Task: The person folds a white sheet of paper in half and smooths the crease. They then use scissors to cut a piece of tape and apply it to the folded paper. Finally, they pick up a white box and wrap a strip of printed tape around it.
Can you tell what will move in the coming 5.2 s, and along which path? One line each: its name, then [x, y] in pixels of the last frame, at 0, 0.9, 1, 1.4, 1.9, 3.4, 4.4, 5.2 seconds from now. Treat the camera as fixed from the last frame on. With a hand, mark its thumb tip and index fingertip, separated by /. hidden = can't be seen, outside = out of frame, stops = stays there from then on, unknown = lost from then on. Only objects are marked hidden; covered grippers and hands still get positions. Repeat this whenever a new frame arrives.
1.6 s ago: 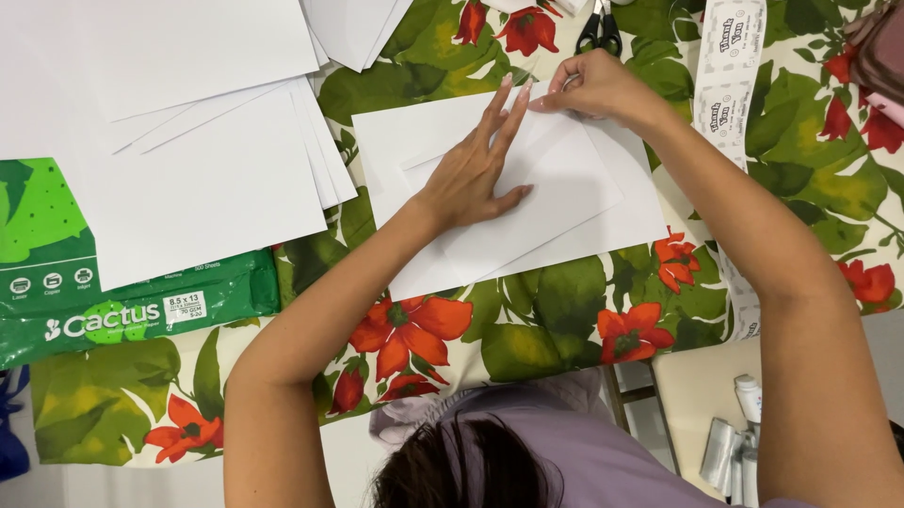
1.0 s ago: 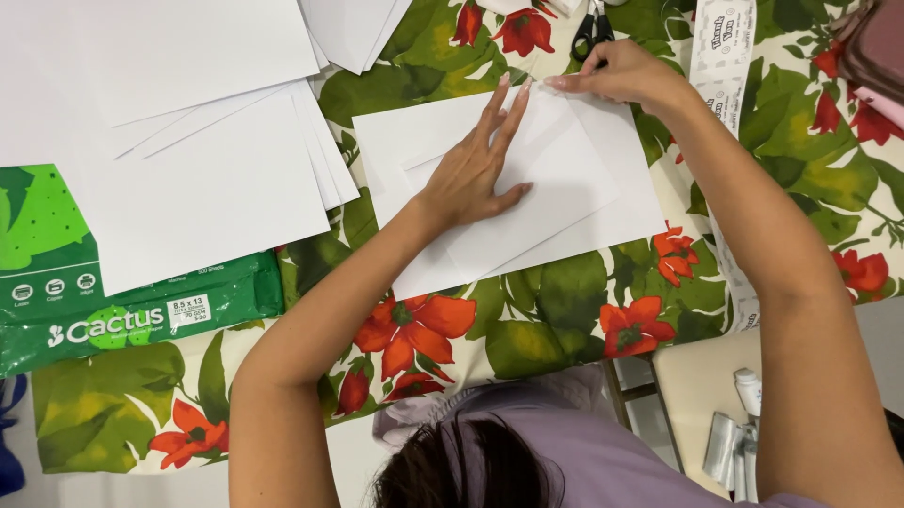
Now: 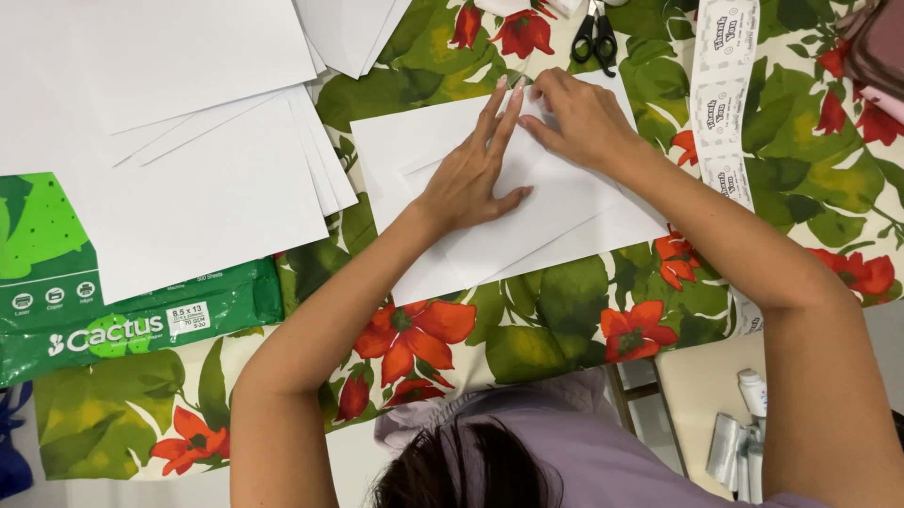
left hand: [536, 186]/[516, 97] [535, 188]/[518, 97] [534, 189]/[519, 97] [533, 189]/[518, 97] [534, 189]/[517, 98] [534, 190]/[530, 99] [508, 125]/[474, 37] [459, 133]/[444, 63]
right hand: [520, 119]/[538, 97] [535, 98]/[542, 101] [537, 96]/[545, 100] [548, 96]/[548, 100] [551, 87]/[553, 97] [537, 148]/[530, 98] [547, 139]/[550, 76] [506, 111]/[516, 106]

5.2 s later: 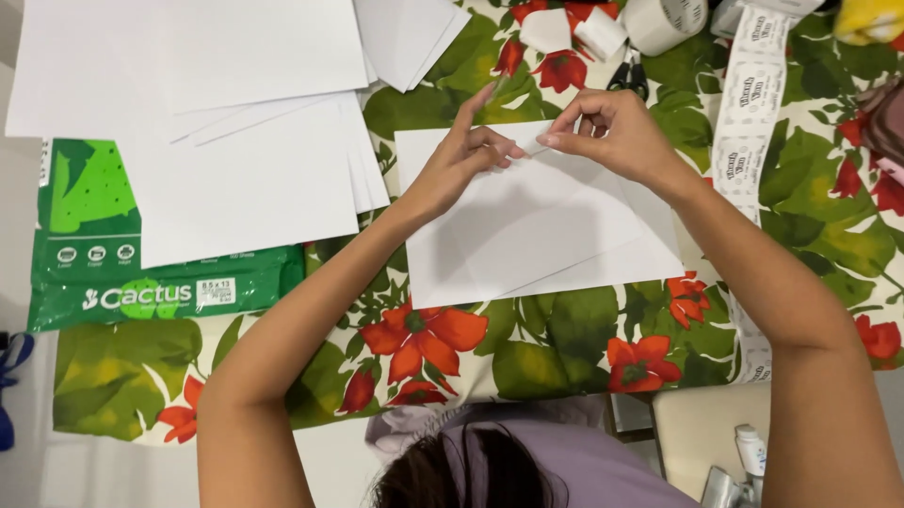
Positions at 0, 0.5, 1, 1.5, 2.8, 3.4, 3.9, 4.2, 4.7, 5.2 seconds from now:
folded white paper: [537, 214] [548, 208] [551, 194] [555, 190] [541, 191] stops
left hand: [500, 150]/[493, 87] [488, 237]/[479, 140] [513, 235]/[487, 152] [498, 236]/[487, 163] [452, 228]/[437, 171] [470, 245]/[467, 183] [469, 242]/[467, 178] [468, 241]/[462, 173] [433, 203]/[416, 130] [429, 208]/[442, 148]
right hand: [545, 136]/[554, 134] [612, 135]/[617, 140] [653, 130]/[650, 136] [604, 136]/[610, 132] [475, 187]/[488, 190] [475, 187]/[489, 190] [470, 191]/[511, 171] [481, 199]/[516, 176] [490, 131]/[480, 139] [462, 142]/[469, 139]

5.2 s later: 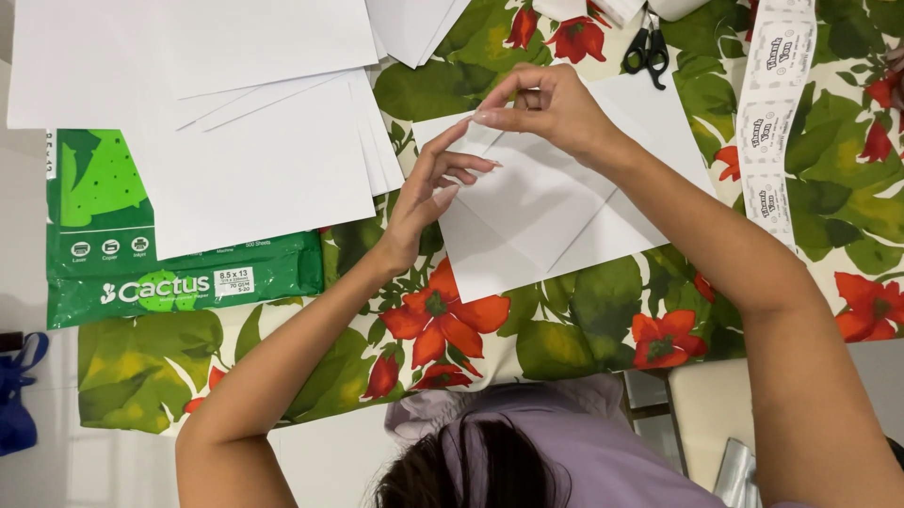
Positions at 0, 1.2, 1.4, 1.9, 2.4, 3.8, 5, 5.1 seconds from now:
small white box: hidden hidden hidden hidden hidden outside [684, 19] [678, 23]
printed Thank You label strip: hidden hidden hidden hidden hidden [764, 175] [742, 184] [736, 183]
left hand: [454, 187]/[464, 123] [499, 228]/[486, 162] [499, 227]/[486, 163] [501, 228]/[494, 162] [499, 227]/[493, 161] [557, 182]/[577, 126] [673, 6]/[693, 26] [673, 8]/[697, 14]
right hand: [483, 117]/[489, 113] [501, 122]/[515, 123] [501, 120]/[517, 121] [492, 133]/[519, 124] [495, 129]/[541, 94] outside [687, 91]/outside [659, 106]/outside

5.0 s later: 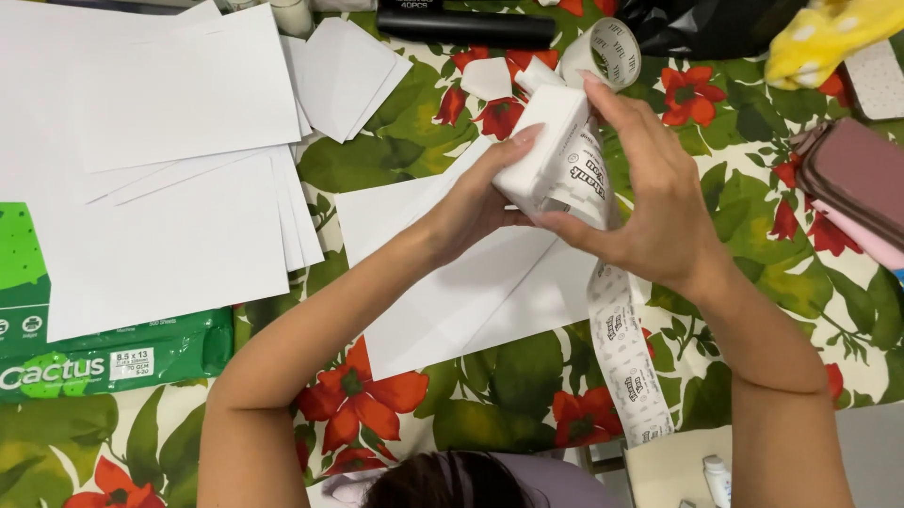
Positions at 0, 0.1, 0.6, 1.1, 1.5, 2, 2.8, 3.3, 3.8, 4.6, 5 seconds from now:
small white box: [542, 145] [538, 148] [535, 149] [540, 166] [524, 170] [524, 168] [523, 166] [518, 164] [513, 160] stops
printed Thank You label strip: [612, 296] [606, 294] [589, 294] [581, 294] [578, 294] [592, 297] [591, 293] [587, 283] stops
left hand: [527, 136]/[567, 141] [526, 139]/[568, 132] [520, 147]/[551, 137] [527, 164]/[530, 111] [555, 207]/[529, 132] [555, 208]/[523, 121] [547, 208]/[523, 116] [536, 211]/[536, 127] [531, 206]/[533, 124] stops
right hand: [544, 215]/[585, 88] [527, 222]/[586, 82] [518, 219]/[589, 85] [521, 223]/[601, 88] [523, 224]/[563, 112] [538, 257]/[561, 106] [559, 214]/[569, 123] [571, 190]/[594, 210] [576, 189]/[597, 206] [583, 192]/[606, 209] [586, 193]/[607, 209]

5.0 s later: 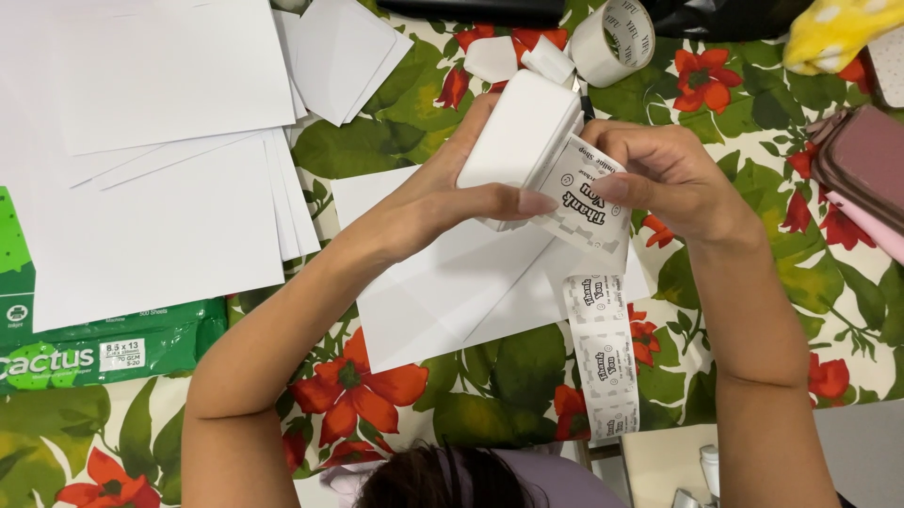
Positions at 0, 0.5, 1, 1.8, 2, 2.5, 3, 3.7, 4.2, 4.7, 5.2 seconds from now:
printed Thank You label strip: [595, 278] [595, 277] [596, 277] [589, 282] [578, 295] [570, 296] [572, 295] [563, 293] stops
left hand: [537, 201]/[544, 104] [532, 198]/[542, 100] [530, 198]/[541, 101] [545, 187]/[528, 108] [555, 196]/[518, 98] [548, 209]/[518, 116] [534, 204]/[524, 106] [509, 198]/[504, 104] [508, 192]/[504, 101] stops
right hand: [599, 182]/[620, 199] [603, 181]/[623, 198] [607, 187]/[628, 199] [588, 193]/[598, 166] [528, 211]/[583, 85] [517, 213]/[563, 126] [518, 213]/[563, 111] [490, 199]/[544, 116] [496, 192]/[547, 114] stops

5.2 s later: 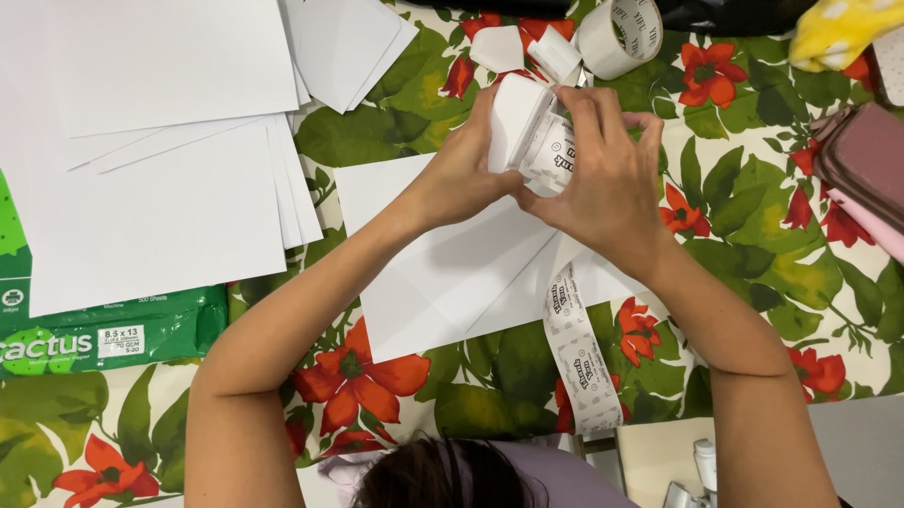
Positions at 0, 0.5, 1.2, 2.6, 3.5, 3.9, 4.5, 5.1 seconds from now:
small white box: [520, 126] [521, 125] [506, 158] [493, 129] [491, 181] [480, 152] [403, 118] [403, 118]
printed Thank You label strip: [565, 282] [564, 282] [560, 284] [563, 266] [612, 255] [622, 273] [631, 262] [629, 265]
left hand: [516, 177]/[519, 87] [514, 176]/[518, 90] [540, 129]/[525, 81] [534, 157]/[514, 94] [518, 204]/[486, 163] [519, 173]/[494, 114] [555, 132]/[526, 152] [547, 134]/[508, 154]
right hand: [504, 178]/[559, 101] [504, 178]/[560, 100] [498, 211]/[534, 123] [514, 198]/[535, 96] [580, 206]/[602, 64] [572, 232]/[628, 88] [604, 179]/[598, 111] [601, 203]/[614, 180]

